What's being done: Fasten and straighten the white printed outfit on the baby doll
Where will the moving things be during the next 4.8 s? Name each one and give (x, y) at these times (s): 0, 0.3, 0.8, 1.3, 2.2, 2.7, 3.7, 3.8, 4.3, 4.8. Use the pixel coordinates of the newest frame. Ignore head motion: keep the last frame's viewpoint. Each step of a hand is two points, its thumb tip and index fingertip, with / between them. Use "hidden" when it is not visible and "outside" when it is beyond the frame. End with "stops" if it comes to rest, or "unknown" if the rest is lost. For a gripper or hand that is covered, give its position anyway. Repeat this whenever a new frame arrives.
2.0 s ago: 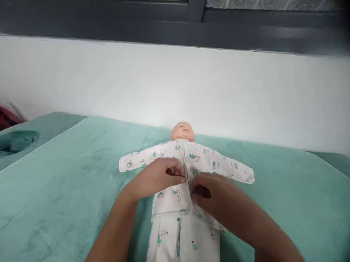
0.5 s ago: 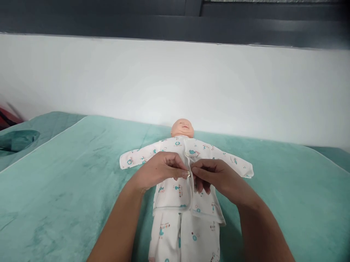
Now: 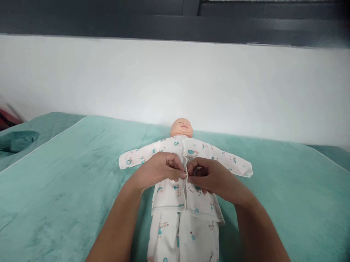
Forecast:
white printed baby shirt: (185, 167) (185, 167) (185, 168) (184, 168) (183, 172) (182, 172) (177, 174) (177, 174) (176, 172) (184, 170)
left hand: (188, 176)/(184, 175) (188, 176)/(184, 176) (182, 178)/(184, 174) (182, 179)/(184, 170) (175, 170)/(158, 175) (171, 176)/(153, 183) (164, 184)/(151, 192) (165, 186)/(149, 192) (157, 200)/(147, 202) (172, 205)/(177, 209)
right hand: (190, 179)/(191, 179) (188, 177)/(189, 178) (192, 182)/(191, 177) (185, 176)/(190, 180) (191, 156)/(190, 145) (193, 154)/(190, 145) (181, 164)/(183, 146) (178, 165)/(185, 144) (183, 162)/(187, 146) (197, 190)/(205, 166)

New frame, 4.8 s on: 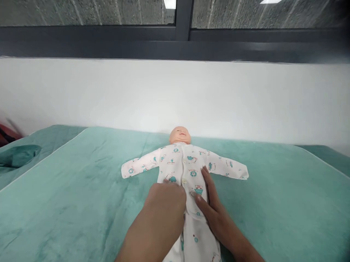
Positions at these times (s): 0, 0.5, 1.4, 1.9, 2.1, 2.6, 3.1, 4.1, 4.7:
white printed baby shirt: (184, 176) (187, 178) (186, 175) (185, 179) (184, 178) (185, 180) (186, 179) (185, 178) (189, 183)
left hand: (176, 210)/(180, 213) (198, 215)/(176, 218) (198, 192)/(189, 198) (178, 176)/(172, 188) (146, 167)/(152, 160) (136, 166)/(139, 162) (128, 163)/(134, 155) (156, 160)/(147, 151) (169, 158)/(165, 146)
right hand: (198, 194)/(205, 171) (203, 188)/(206, 170) (213, 182)/(209, 175) (225, 181)/(232, 170) (230, 180)/(239, 170) (229, 178)/(237, 169) (232, 171)/(233, 159) unknown

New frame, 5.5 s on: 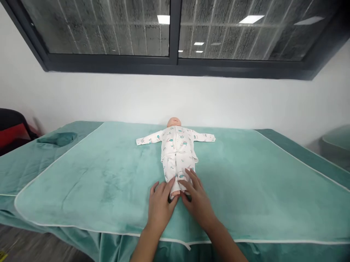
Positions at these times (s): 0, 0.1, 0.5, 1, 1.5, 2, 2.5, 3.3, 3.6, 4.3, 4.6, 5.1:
left hand: (176, 194)/(175, 179) (174, 193)/(176, 181) (162, 197)/(167, 186) (160, 200)/(162, 194) (165, 200)/(162, 194) (177, 195)/(177, 188) (171, 196)/(172, 190) (164, 159)/(165, 155) (163, 159)/(164, 158) (160, 159)/(161, 158) (159, 160)/(161, 159) (158, 165)/(163, 159)
right hand: (184, 191)/(178, 183) (182, 189)/(178, 183) (180, 196)/(176, 197) (200, 191)/(199, 192) (201, 202)/(202, 205) (190, 199)/(188, 178) (198, 169)/(198, 162) (189, 153)/(188, 146) (191, 154)/(189, 148) (179, 152)/(177, 153) (179, 154)/(177, 155) (176, 146)/(174, 145)

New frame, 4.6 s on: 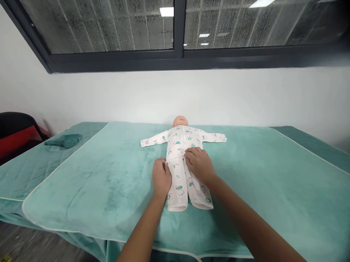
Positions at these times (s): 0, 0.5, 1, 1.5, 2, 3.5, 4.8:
left hand: (166, 164)/(167, 163) (165, 170)/(170, 163) (164, 170)/(169, 164) (164, 169)/(168, 164) (164, 169)/(169, 165) (163, 149)/(164, 143) (147, 144)/(147, 143)
right hand: (188, 157)/(186, 159) (184, 149)/(181, 147) (180, 151)/(179, 142) (195, 165)/(193, 154) (197, 140)/(197, 137) (202, 148)/(204, 139) (218, 144)/(224, 139)

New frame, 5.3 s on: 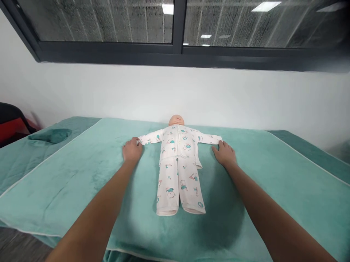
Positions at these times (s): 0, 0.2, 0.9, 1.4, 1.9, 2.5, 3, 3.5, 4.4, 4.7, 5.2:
left hand: (139, 143)/(138, 141) (137, 142)/(137, 141) (142, 142)/(141, 137) (143, 143)/(142, 136) (149, 144)/(148, 135) (149, 143)/(146, 134) (154, 158)/(159, 145) (163, 168)/(167, 152) (155, 162)/(158, 155) (159, 163)/(163, 152) (158, 162)/(161, 157)
right hand: (214, 146)/(220, 141) (214, 146)/(220, 141) (214, 147)/(220, 142) (212, 146)/(210, 136) (211, 144)/(211, 137) (203, 155)/(199, 142) (199, 170)/(192, 159) (197, 170)/(196, 157) (199, 164)/(197, 162) (201, 165)/(200, 164) (199, 164)/(193, 155)

